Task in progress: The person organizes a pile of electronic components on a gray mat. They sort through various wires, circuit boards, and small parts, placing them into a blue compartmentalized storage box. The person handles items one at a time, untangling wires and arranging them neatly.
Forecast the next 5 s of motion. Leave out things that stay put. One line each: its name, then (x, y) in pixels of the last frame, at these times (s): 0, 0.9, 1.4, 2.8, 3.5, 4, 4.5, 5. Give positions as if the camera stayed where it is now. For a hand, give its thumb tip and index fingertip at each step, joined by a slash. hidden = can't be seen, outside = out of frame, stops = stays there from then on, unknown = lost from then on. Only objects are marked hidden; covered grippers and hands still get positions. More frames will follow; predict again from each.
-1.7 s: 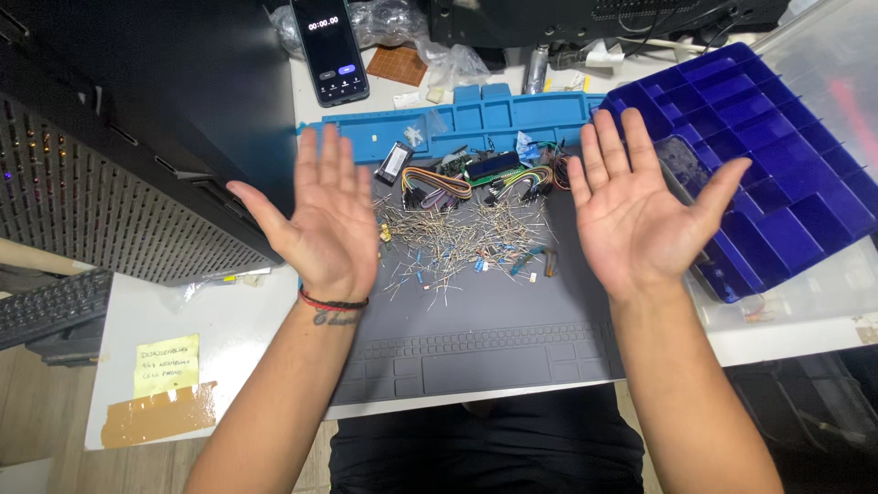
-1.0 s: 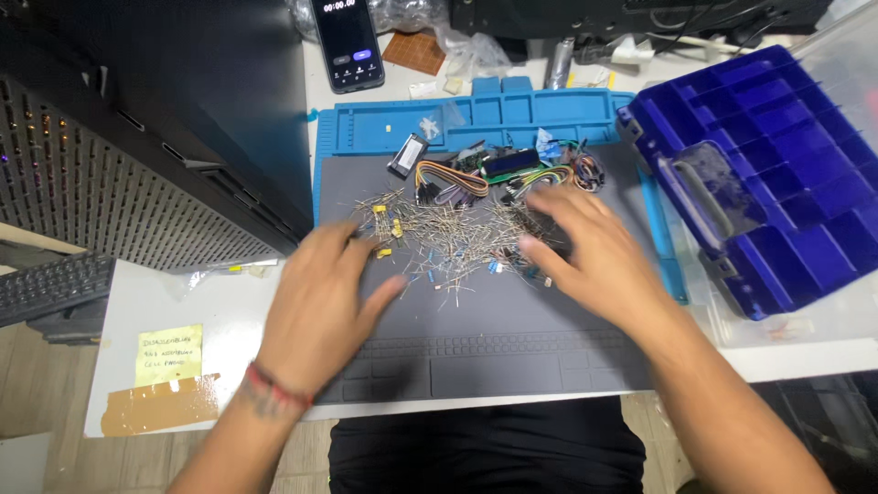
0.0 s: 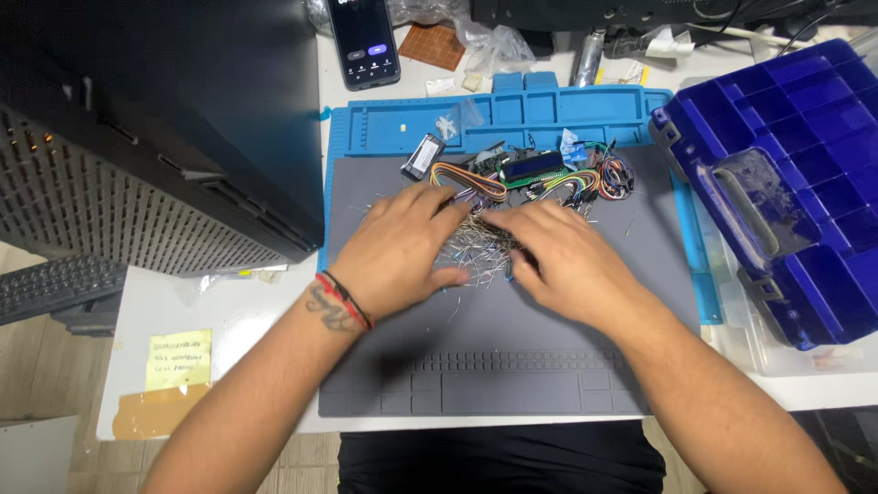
pile of resistors and small components: (476, 244) (482, 246) (499, 233) (495, 234) (486, 231) (493, 215) stops
orange-yellow ribbon jumper wires: (468, 180) (468, 180) (468, 180) (468, 180) (468, 180) (468, 180) (436, 167) (477, 224)
left hand: (463, 280)/(464, 213) (472, 267)/(478, 229) (468, 245)/(468, 243) (459, 225)/(472, 214) (460, 239)/(459, 234) (418, 190)/(434, 166) (423, 183)/(418, 179) (490, 240)/(480, 215)
right hand: (513, 257)/(491, 222) (497, 260)/(491, 229) (514, 255)/(492, 215) (533, 201)/(526, 191) (521, 237)/(515, 226) (542, 198)/(531, 171) (536, 201)/(531, 169) (479, 238)/(483, 193)

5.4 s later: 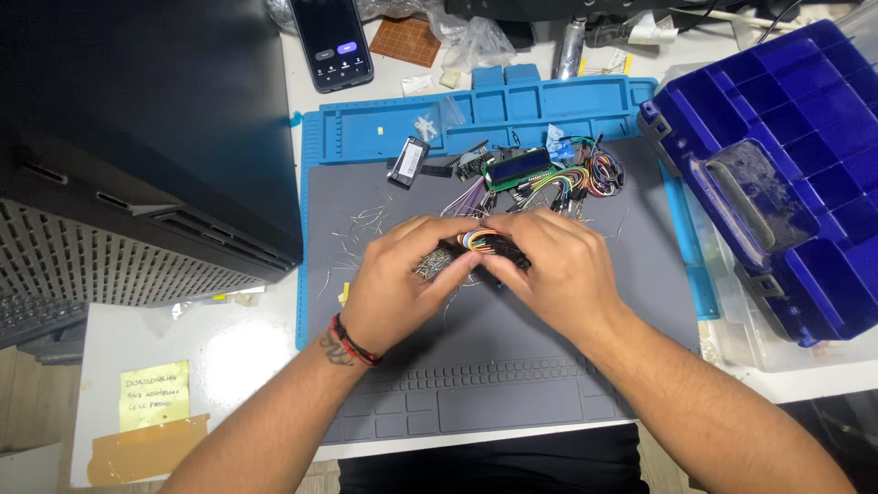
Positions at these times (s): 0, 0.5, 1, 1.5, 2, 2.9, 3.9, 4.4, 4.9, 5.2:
orange-yellow ribbon jumper wires: (480, 240) (475, 212) (440, 163) (445, 173) (433, 175) (445, 230) (483, 224) (493, 218) (483, 234) (489, 241)
green-yellow ribbon jumper wires: (562, 180) (562, 180) (548, 184) (563, 172) (591, 161) (513, 234) (500, 231) (501, 226) (488, 244) (493, 249)
left hand: (481, 254)/(485, 223) (437, 225)/(444, 199) (414, 203)/(400, 170) (417, 205)/(407, 179) (417, 206)/(404, 182) (434, 240)/(443, 212) (489, 235)/(500, 206) (486, 248)/(479, 216) (487, 249)/(486, 217) (490, 258)/(493, 225)
right hand: (475, 256)/(486, 228) (485, 243)/(494, 200) (576, 215)/(560, 175) (576, 201)/(578, 167) (581, 194)/(602, 158) (499, 242)/(501, 223) (478, 274)/(486, 192) (523, 213)/(512, 201) (517, 236)/(494, 202) (511, 247)/(492, 232)

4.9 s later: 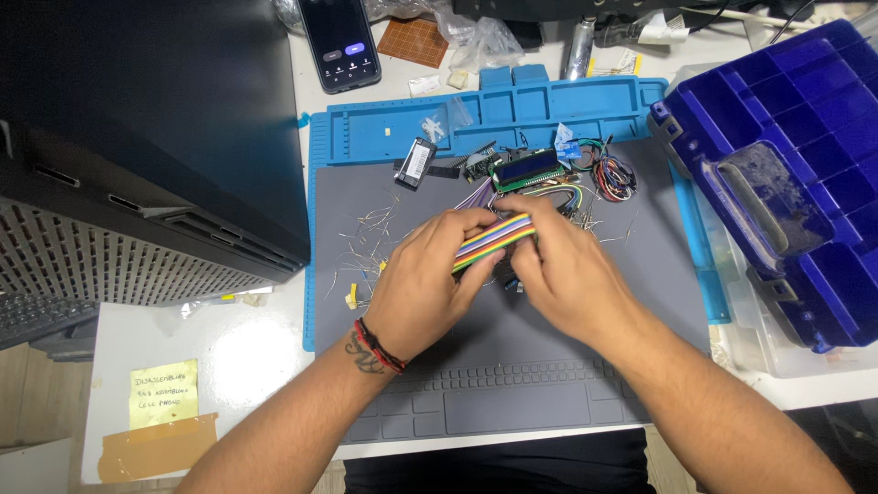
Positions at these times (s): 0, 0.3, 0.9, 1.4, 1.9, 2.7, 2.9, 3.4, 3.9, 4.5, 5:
orange-yellow ribbon jumper wires: (491, 237) (496, 245) (494, 231) (483, 237) (466, 252) (485, 274) (487, 260) (513, 197) (515, 193) (536, 211) (512, 228)
green-yellow ribbon jumper wires: (495, 247) (500, 252) (501, 239) (486, 244) (470, 259) (488, 279) (490, 263) (520, 203) (522, 199) (540, 214) (515, 229)
left hand: (494, 252)/(493, 219) (498, 261)/(501, 228) (492, 246)/(489, 220) (519, 279)/(483, 238) (476, 268)/(455, 247) (458, 288)/(477, 268) (462, 272)/(473, 252) (391, 89)/(349, 20) (374, 94)/(328, 13) (536, 268)/(515, 193) (493, 231)/(485, 227)
right hand: (525, 239)/(502, 205) (519, 250)/(499, 234) (513, 254)/(497, 193) (505, 292)/(511, 192) (495, 270)/(474, 231) (490, 277)/(481, 254) (484, 277)/(478, 247) (529, 215)/(543, 193) (529, 215)/(543, 192) (520, 221)/(530, 200) (505, 233)/(502, 208)

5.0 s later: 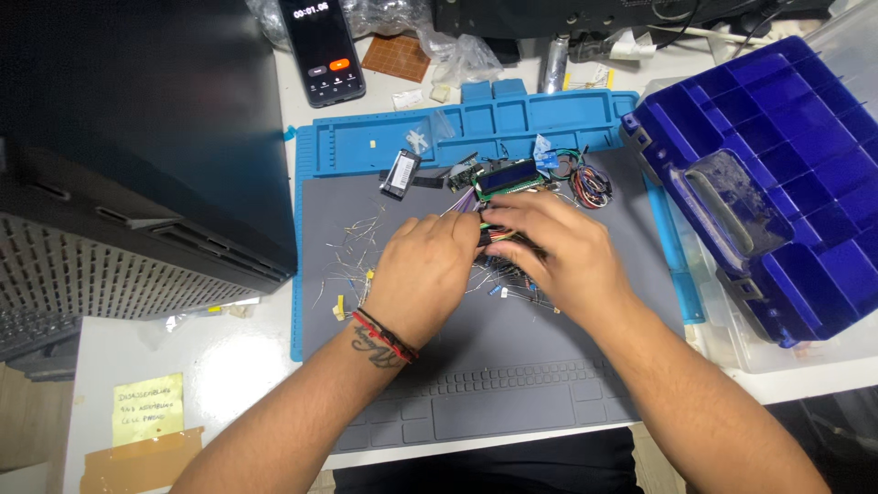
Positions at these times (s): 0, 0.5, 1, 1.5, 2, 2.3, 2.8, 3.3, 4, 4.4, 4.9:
orange-yellow ribbon jumper wires: (494, 233) (482, 231) (494, 260) (480, 267) (588, 237) (815, 89) (804, 102) (811, 68) (790, 53) (775, 64) (763, 92)
green-yellow ribbon jumper wires: (497, 235) (484, 233) (495, 262) (480, 270) (592, 242) (820, 91) (809, 104) (815, 70) (793, 55) (778, 66) (766, 94)
left hand: (476, 237)/(469, 233) (454, 241)/(465, 242) (513, 306)/(507, 245) (471, 282)/(468, 208) (519, 290)/(510, 204) (511, 285)/(514, 220) (504, 278)/(511, 238) (503, 279)/(511, 243) (506, 284)/(513, 246) (504, 285)/(513, 249) (504, 288)/(514, 253)
right hand: (487, 239)/(484, 214) (484, 244)/(490, 247) (504, 256)/(506, 249) (506, 269)/(499, 253) (660, 228)/(628, 200) (824, 103)/(837, 64) (825, 121)/(824, 79) (821, 87)/(820, 46) (801, 84)/(807, 47) (807, 85)/(800, 55) (779, 101)/(760, 74)

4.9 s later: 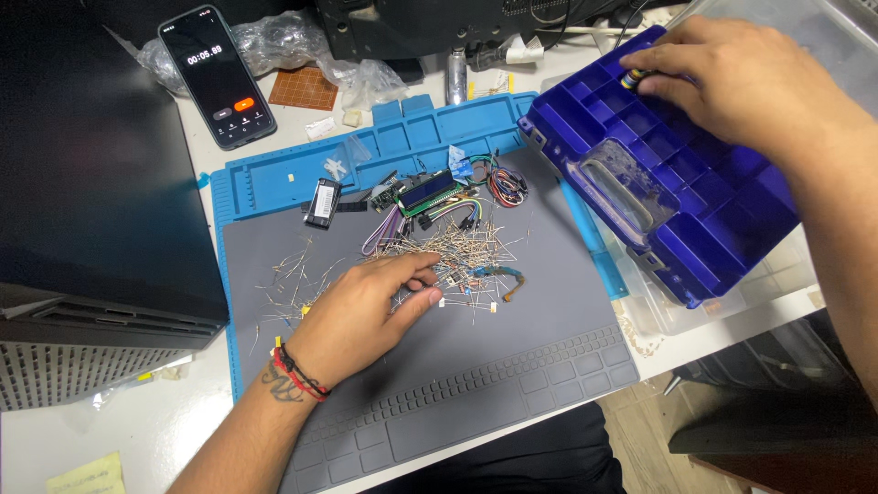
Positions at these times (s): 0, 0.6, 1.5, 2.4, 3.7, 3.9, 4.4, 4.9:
orange-yellow ribbon jumper wires: (634, 78) (647, 67) stops
green-yellow ribbon jumper wires: (637, 80) (651, 66) stops
purple jumper wires: (384, 231) (384, 231) (384, 231) (389, 209) (406, 230) (413, 233) (413, 249) (416, 267)
white, green and black jumper wires: (454, 209) (454, 209) (454, 209) (460, 175) (423, 224) (427, 225) (420, 241) (426, 267)
left hand: (436, 296)/(442, 261) (430, 288)/(436, 255) (366, 245)/(361, 231) (357, 235)/(369, 221) (365, 225)/(361, 207) (380, 233)/(371, 205) (385, 245)/(395, 217) (409, 271)/(425, 263)
right hand: (648, 84)/(630, 62) (651, 99)/(637, 82) (487, 213)/(470, 207) (484, 189)/(477, 184) (441, 242)/(436, 208) (439, 240)/(437, 209) (433, 247)/(424, 232) (418, 266)/(407, 255)

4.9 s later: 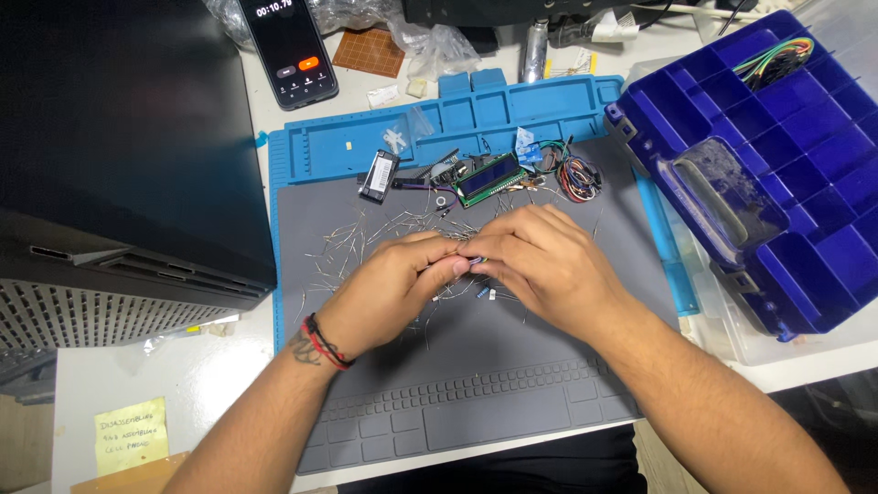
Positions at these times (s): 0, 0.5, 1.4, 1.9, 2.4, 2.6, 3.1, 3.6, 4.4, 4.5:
purple jumper wires: (471, 259) (454, 249) (435, 260) (448, 258) (438, 260) (437, 261) (598, 214) (796, 84) (783, 96) (786, 98)
white, green and black jumper wires: (479, 259) (468, 242) (446, 258) (465, 256) (447, 259) (446, 258) (614, 214) (808, 81) (791, 93) (794, 95)
left hand: (462, 263)/(479, 256) (467, 260)/(473, 226) (464, 260)/(453, 248) (461, 256)/(458, 249) (459, 258)/(450, 245) (461, 262)/(446, 247) (454, 245)/(446, 236) (445, 242)/(436, 226) (441, 242)/(436, 238) (440, 241)/(434, 237)
right hand: (474, 260)/(465, 247) (481, 249)/(473, 231) (466, 261)/(462, 244) (472, 258)/(474, 248) (464, 259)/(463, 243) (465, 257)/(466, 245) (658, 224)/(652, 209) (816, 81)/(819, 63) (823, 93)/(814, 72) (825, 88)/(810, 67)

